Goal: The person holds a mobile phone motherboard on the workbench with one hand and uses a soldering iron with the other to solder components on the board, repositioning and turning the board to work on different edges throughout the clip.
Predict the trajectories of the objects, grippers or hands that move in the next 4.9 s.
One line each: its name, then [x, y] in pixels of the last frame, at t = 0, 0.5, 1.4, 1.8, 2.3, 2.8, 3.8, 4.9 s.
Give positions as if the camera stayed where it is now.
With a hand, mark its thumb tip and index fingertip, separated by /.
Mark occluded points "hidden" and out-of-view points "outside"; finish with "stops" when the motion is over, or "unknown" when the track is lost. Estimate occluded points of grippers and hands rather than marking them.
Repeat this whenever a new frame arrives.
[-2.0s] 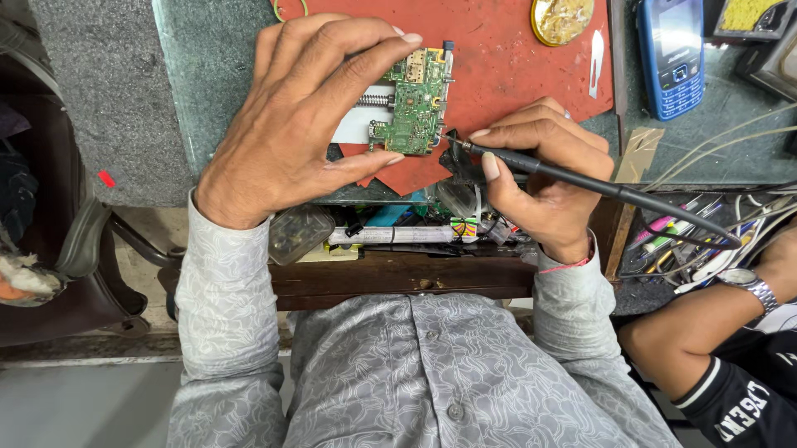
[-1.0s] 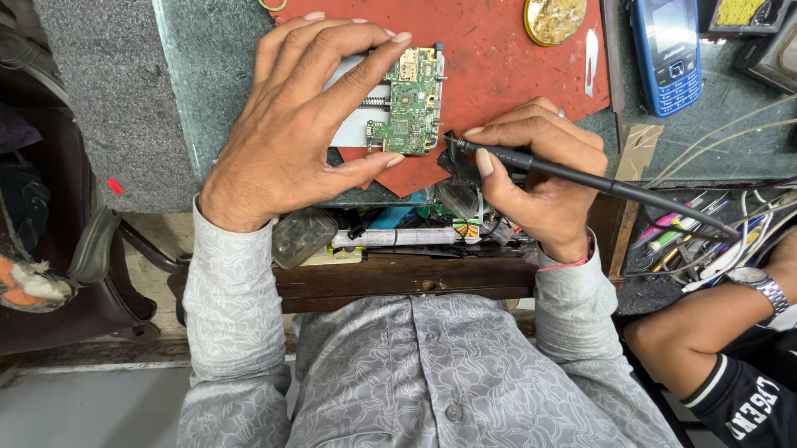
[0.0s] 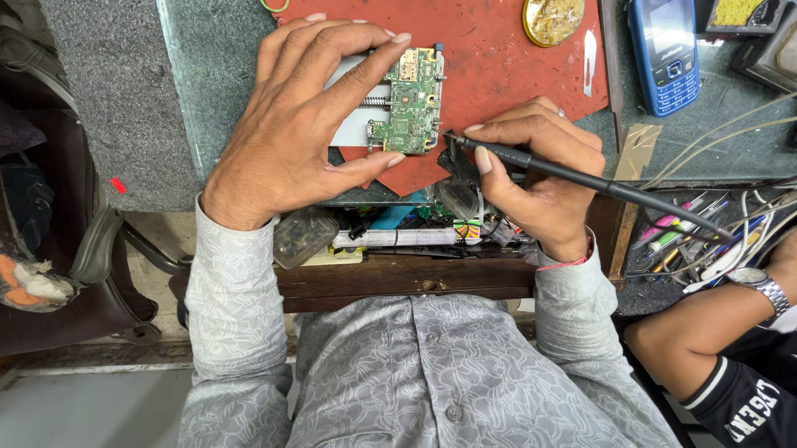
green phone motherboard in metal holder: [411, 102] [412, 102] [412, 102] [411, 101] [409, 98] [404, 89] [403, 81] [404, 78]
black soldering iron: [559, 172] [560, 172] [559, 172] [558, 170] [558, 168] [562, 150] [536, 156] [563, 123]
left hand: [394, 161]/[397, 47] [393, 159]/[397, 48] [393, 160]/[398, 47] [394, 159]/[398, 48] [395, 158]/[398, 47] [390, 148]/[391, 33] [392, 140]/[391, 26] [395, 144]/[392, 14]
right hand: [482, 152]/[484, 132] [481, 154]/[482, 133] [481, 150]/[483, 131] [481, 150]/[482, 131] [480, 145]/[483, 126] [507, 113]/[512, 97] [491, 115]/[497, 100] [536, 69]/[544, 52]

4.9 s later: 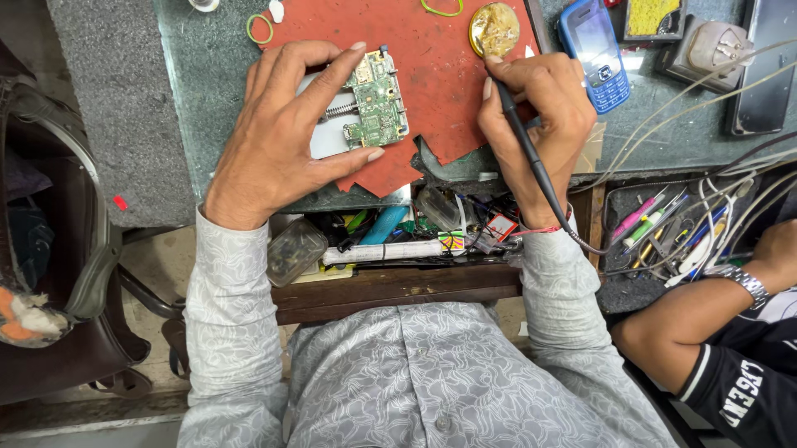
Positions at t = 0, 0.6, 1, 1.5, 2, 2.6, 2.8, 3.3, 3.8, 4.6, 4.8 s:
green phone motherboard in metal holder: [376, 102] [390, 89] [384, 100] [396, 109] [398, 116] [395, 132] stops
black soldering iron: [521, 132] [521, 128] [525, 128] [530, 145] [497, 180] [517, 190] [522, 183] [515, 174] stops
left hand: [373, 162]/[360, 48] [417, 154]/[358, 33] [380, 136]/[355, 51] [402, 133]/[370, 76] [402, 151]/[376, 74] [376, 154]/[396, 94] [369, 145]/[403, 90] stops
right hand: [491, 88]/[495, 72] [492, 83]/[498, 65] [499, 82]/[504, 67] [495, 118]/[487, 106] [460, 151]/[464, 131] [462, 162]/[464, 146] [462, 159]/[464, 143] [459, 145]/[461, 141] [455, 148]/[456, 139] stops

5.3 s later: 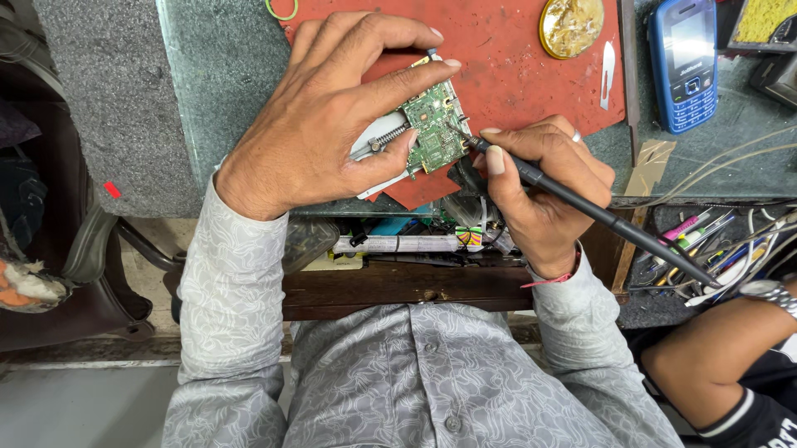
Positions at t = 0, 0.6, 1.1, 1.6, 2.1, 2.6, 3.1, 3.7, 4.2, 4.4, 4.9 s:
left hand: [397, 138]/[441, 73] [402, 135]/[439, 66] [446, 148]/[428, 78] [454, 158]/[442, 78] stops
right hand: [492, 143]/[496, 133] [521, 135]/[514, 125] [496, 146]/[503, 131] [501, 148]/[507, 134] [496, 147]/[499, 130] stops

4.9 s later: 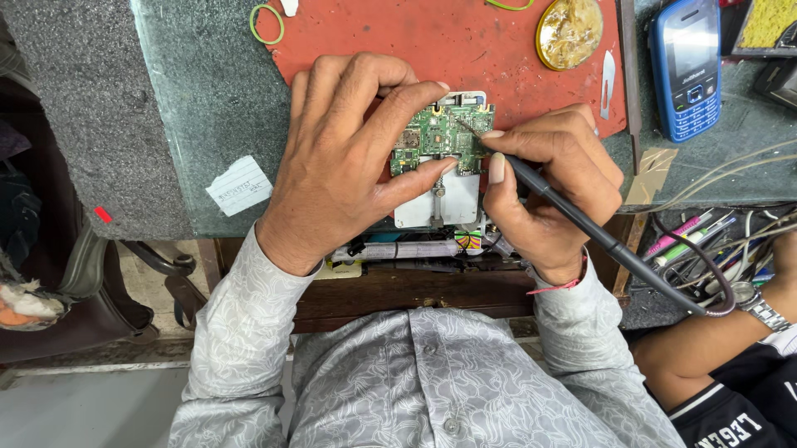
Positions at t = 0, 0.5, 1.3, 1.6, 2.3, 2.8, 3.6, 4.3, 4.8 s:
black soldering iron: [553, 195] [551, 195] [558, 192] [557, 192] [553, 189] [579, 174] [619, 136] [627, 159] [575, 178]
left hand: [450, 168]/[435, 90] [450, 168]/[435, 90] [450, 168]/[435, 90] [451, 168]/[436, 88] [445, 169]/[429, 93] [427, 162]/[442, 80] [418, 162]/[455, 94] [413, 140]/[459, 79] [418, 144]/[457, 80]
right hand: [496, 154]/[501, 137] [495, 152]/[499, 136] [503, 149]/[511, 133] [498, 149]/[505, 134] [497, 150]/[502, 133] [533, 135]/[541, 119] [575, 74]/[581, 74] [575, 101]/[571, 97] [501, 138]/[506, 128]

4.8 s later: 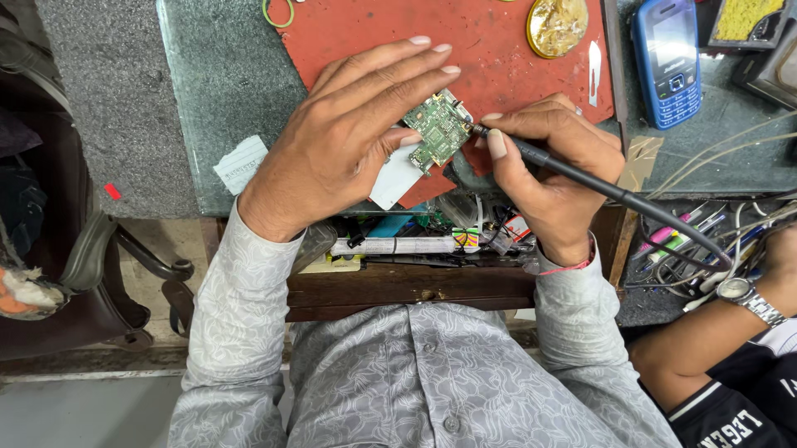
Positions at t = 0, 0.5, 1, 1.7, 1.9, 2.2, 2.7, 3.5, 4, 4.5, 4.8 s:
right hand: [496, 132]/[500, 123] [493, 132]/[498, 123] [492, 133]/[499, 123] [492, 131]/[500, 123] [494, 131]/[500, 124] [493, 130]/[498, 120] [493, 130]/[501, 125] [505, 134]/[512, 131] stops

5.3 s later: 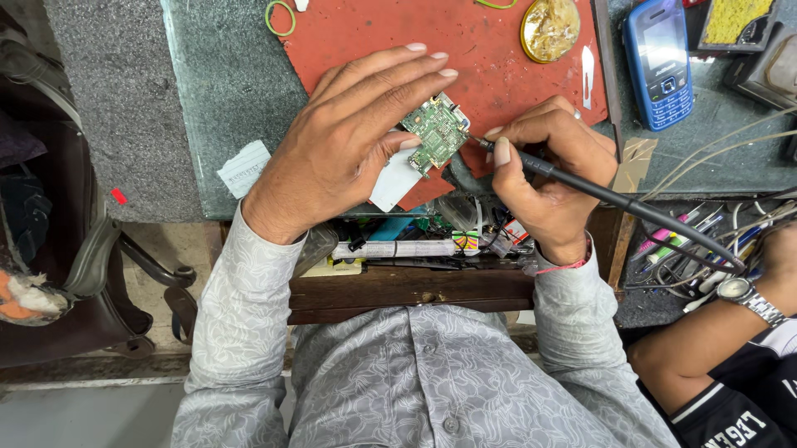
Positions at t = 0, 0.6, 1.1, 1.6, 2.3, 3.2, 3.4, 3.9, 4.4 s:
green phone motherboard in metal holder: [428, 124] [427, 107] [427, 79] [423, 60] [431, 74] [439, 92] [441, 97] [446, 108] [446, 119]
black soldering iron: [573, 179] [577, 157] [572, 123] [583, 103] [573, 122] [583, 136] [577, 140] [582, 124] [598, 108]
left hand: [416, 143]/[451, 76] [413, 127]/[450, 59] [408, 95]/[446, 35] [406, 77]/[445, 11] [444, 101]/[436, 8] [487, 35]/outside [483, 61]/[479, 6] [462, 72]/[446, 48] [459, 89]/[447, 57]
right hand: [501, 142]/[509, 139] [515, 115]/[514, 119] [523, 70]/[518, 69] [540, 50]/[529, 51] [524, 77]/[523, 74] [532, 107]/[528, 95] [521, 113]/[526, 108] [521, 110]/[520, 96] [552, 104]/[535, 101]

